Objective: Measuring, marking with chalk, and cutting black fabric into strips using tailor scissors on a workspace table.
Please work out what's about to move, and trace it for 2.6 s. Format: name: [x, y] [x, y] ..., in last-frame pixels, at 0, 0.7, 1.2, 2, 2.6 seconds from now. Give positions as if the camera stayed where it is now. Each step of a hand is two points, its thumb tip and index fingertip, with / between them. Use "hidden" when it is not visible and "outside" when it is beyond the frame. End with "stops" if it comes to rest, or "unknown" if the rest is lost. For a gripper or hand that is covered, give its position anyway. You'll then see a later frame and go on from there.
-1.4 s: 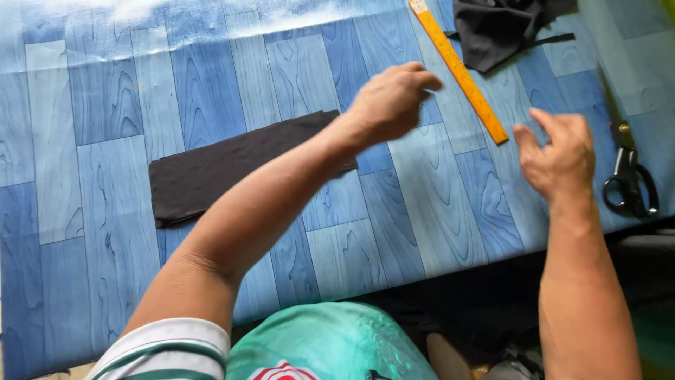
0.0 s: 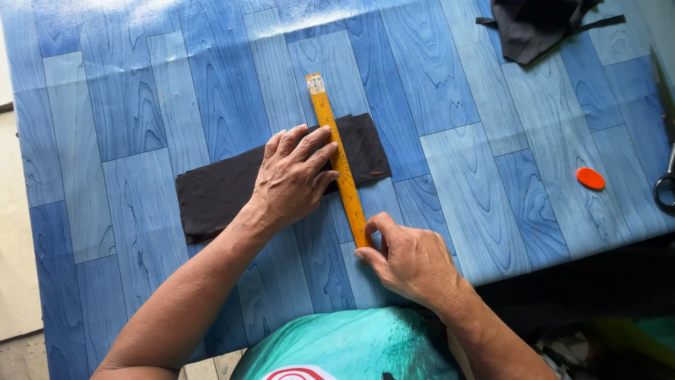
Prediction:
left hand: [340, 173]/[337, 146] [347, 183]/[335, 149] [319, 161]/[334, 142] [350, 204]/[355, 203] [347, 202]/[348, 206]
right hand: [361, 250]/[370, 232] [602, 183]/[642, 159] [579, 175]/[588, 163] [580, 175]/[592, 170] [579, 177]/[586, 178]

